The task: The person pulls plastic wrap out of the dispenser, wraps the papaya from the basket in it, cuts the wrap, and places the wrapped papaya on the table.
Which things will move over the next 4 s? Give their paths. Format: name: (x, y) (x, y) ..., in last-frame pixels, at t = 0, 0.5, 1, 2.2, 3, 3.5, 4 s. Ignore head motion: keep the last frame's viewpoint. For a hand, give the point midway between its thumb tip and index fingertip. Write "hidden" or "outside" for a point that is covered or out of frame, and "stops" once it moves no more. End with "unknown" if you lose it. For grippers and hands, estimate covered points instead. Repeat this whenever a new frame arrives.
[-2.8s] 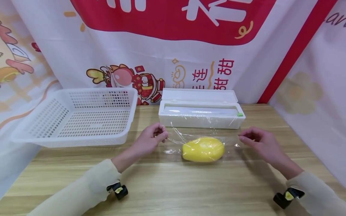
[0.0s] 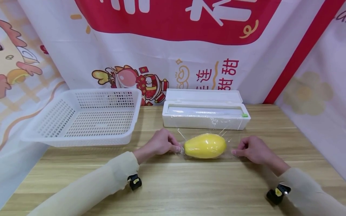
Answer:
yellow papaya: (205, 146) (205, 145) (205, 145) (225, 146) stops
clear plastic wrap sheet: (206, 141) (206, 141) (206, 140) (207, 140) (191, 132) stops
left hand: (177, 149) (176, 151) (174, 150) (176, 149) (196, 137) (228, 148) (235, 143)
right hand: (232, 152) (235, 153) (237, 153) (238, 154) (243, 137) (245, 125) (247, 119)

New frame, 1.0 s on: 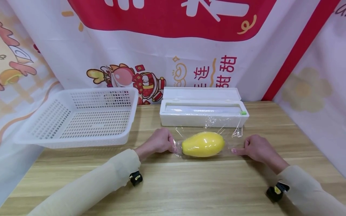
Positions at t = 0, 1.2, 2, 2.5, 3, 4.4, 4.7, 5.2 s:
yellow papaya: (203, 145) (223, 145) stops
clear plastic wrap sheet: (204, 139) (206, 139) (188, 132) stops
left hand: (172, 150) (174, 148) (194, 136) (227, 147) (233, 141) (241, 115) (239, 114) (237, 113)
right hand: (236, 152) (237, 153) (242, 135) (243, 122) (245, 117) (243, 110) stops

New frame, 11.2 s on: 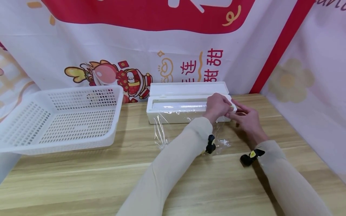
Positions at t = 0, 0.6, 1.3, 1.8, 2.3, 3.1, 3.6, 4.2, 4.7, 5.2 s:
green sliding cutter tab: hidden hidden hidden (230, 107) (230, 107) (223, 107) (214, 106) (191, 107) (174, 107) (164, 107)
left hand: (229, 108) (229, 107) (224, 108) (223, 109) (228, 108) (218, 107) (209, 108) (188, 107) (171, 108) (162, 107)

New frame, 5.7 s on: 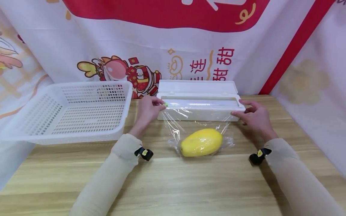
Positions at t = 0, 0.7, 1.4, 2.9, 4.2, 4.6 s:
clear plastic wrap sheet: (200, 133) (200, 133) (200, 133) (199, 133) (200, 137) (201, 140)
green sliding cutter tab: (165, 105) (159, 105) stops
left hand: (163, 106) (156, 105) (157, 109) (163, 111) (162, 119) (163, 126)
right hand: (233, 106) (233, 106) (236, 112) (232, 113) (240, 122) (243, 130)

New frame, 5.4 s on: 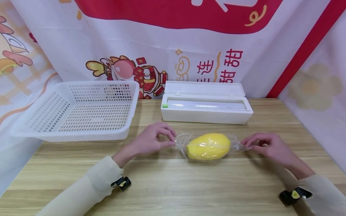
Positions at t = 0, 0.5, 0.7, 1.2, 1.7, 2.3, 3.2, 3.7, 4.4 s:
yellow papaya: (209, 146) (208, 146) (209, 146) (209, 146) (209, 146) (209, 145) (207, 138) stops
clear plastic wrap sheet: (209, 146) (208, 146) (209, 146) (209, 146) (209, 146) (209, 145) (206, 149) (201, 148) (206, 148)
left hand: (172, 145) (174, 149) (173, 149) (174, 148) (180, 134) (207, 153) (200, 144) (191, 142) (196, 146)
right hand: (243, 146) (237, 148) (236, 148) (236, 150) (243, 138) (217, 129) (212, 139) (213, 142) (209, 144)

